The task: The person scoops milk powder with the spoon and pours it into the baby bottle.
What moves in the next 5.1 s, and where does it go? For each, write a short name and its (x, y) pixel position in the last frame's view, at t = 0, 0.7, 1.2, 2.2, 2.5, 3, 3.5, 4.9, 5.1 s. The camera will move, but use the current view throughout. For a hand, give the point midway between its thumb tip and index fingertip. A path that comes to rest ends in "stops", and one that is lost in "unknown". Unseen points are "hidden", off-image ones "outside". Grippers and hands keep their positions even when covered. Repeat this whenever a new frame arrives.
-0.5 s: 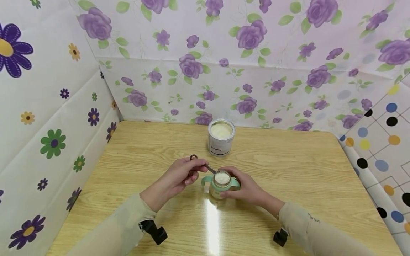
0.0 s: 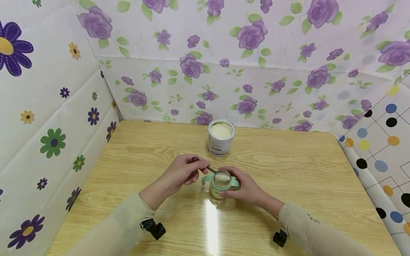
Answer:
brown measuring spoon: (211, 169) (213, 171) (213, 172) (207, 151) (208, 128) (211, 120) (208, 125) (211, 122) (213, 121)
left hand: (207, 163) (210, 167) (209, 165) (200, 143) (201, 122) (206, 116) (203, 119) (208, 115) (211, 115)
right hand: (217, 179) (216, 179) (216, 179) (216, 180) (216, 180) (216, 180) (218, 178) (220, 133) (220, 133)

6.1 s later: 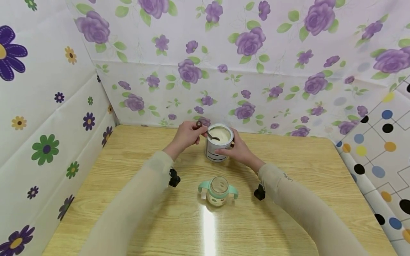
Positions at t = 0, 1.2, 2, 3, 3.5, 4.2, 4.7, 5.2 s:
brown measuring spoon: (208, 134) (209, 130) (209, 131) (208, 132) (209, 127) (205, 160) (206, 172) (208, 172)
left hand: (205, 131) (202, 124) (202, 125) (201, 126) (202, 122) (198, 151) (200, 164) (203, 165)
right hand: (218, 138) (218, 138) (218, 138) (218, 138) (217, 138) (218, 138) (218, 138) (232, 155)

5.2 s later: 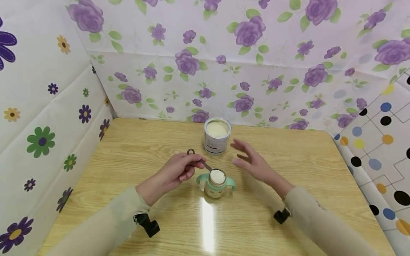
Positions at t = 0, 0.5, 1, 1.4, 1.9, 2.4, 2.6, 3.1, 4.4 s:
left hand: (201, 158) (204, 158) (210, 162) (210, 163) (207, 167) (207, 166) (207, 166) (209, 164) (207, 158)
right hand: (230, 148) (213, 178) stops

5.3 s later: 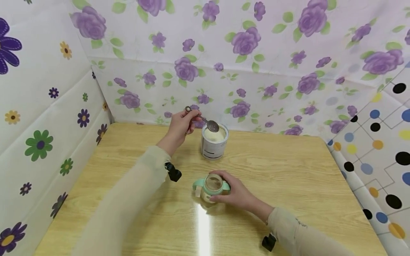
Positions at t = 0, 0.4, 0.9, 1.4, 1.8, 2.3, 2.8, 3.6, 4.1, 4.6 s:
brown measuring spoon: (203, 119) (204, 123) (204, 125) (201, 127) (202, 127) (202, 127) (207, 123) (209, 128) (208, 131) (205, 135)
left hand: (198, 112) (199, 117) (198, 119) (196, 120) (196, 120) (196, 120) (203, 117) (207, 124) (205, 129) (203, 131)
right hand: (208, 183) (207, 184) (207, 184) (228, 165) (228, 133) (216, 133) stops

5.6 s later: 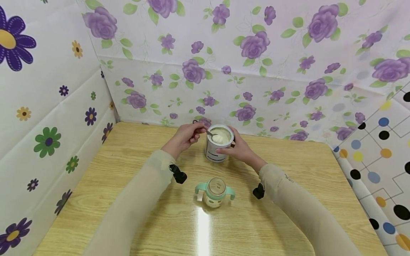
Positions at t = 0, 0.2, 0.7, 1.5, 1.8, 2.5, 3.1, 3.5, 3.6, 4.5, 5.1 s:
brown measuring spoon: (208, 132) (207, 132) (209, 130) (209, 132) (208, 132) (208, 132) (208, 130) (207, 128) (207, 128) (207, 129) (203, 144)
left hand: (203, 126) (202, 125) (205, 124) (202, 126) (202, 125) (201, 125) (201, 123) (199, 121) (199, 121) (199, 122) (195, 135)
right hand: (218, 137) (218, 136) (219, 136) (219, 136) (219, 136) (219, 136) (220, 136) (230, 138) (231, 140) (213, 187) (211, 188)

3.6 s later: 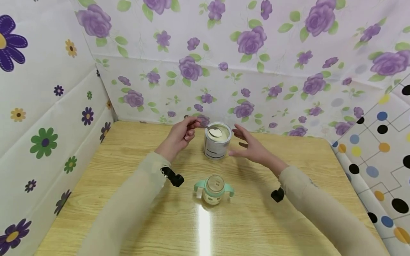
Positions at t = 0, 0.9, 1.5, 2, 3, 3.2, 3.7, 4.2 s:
brown measuring spoon: (204, 126) (204, 127) (201, 142) (200, 164) (209, 174) stops
left hand: (196, 119) (196, 120) (192, 133) (194, 155) (210, 170) (209, 171) stops
right hand: (229, 138) (212, 185) (209, 185) stops

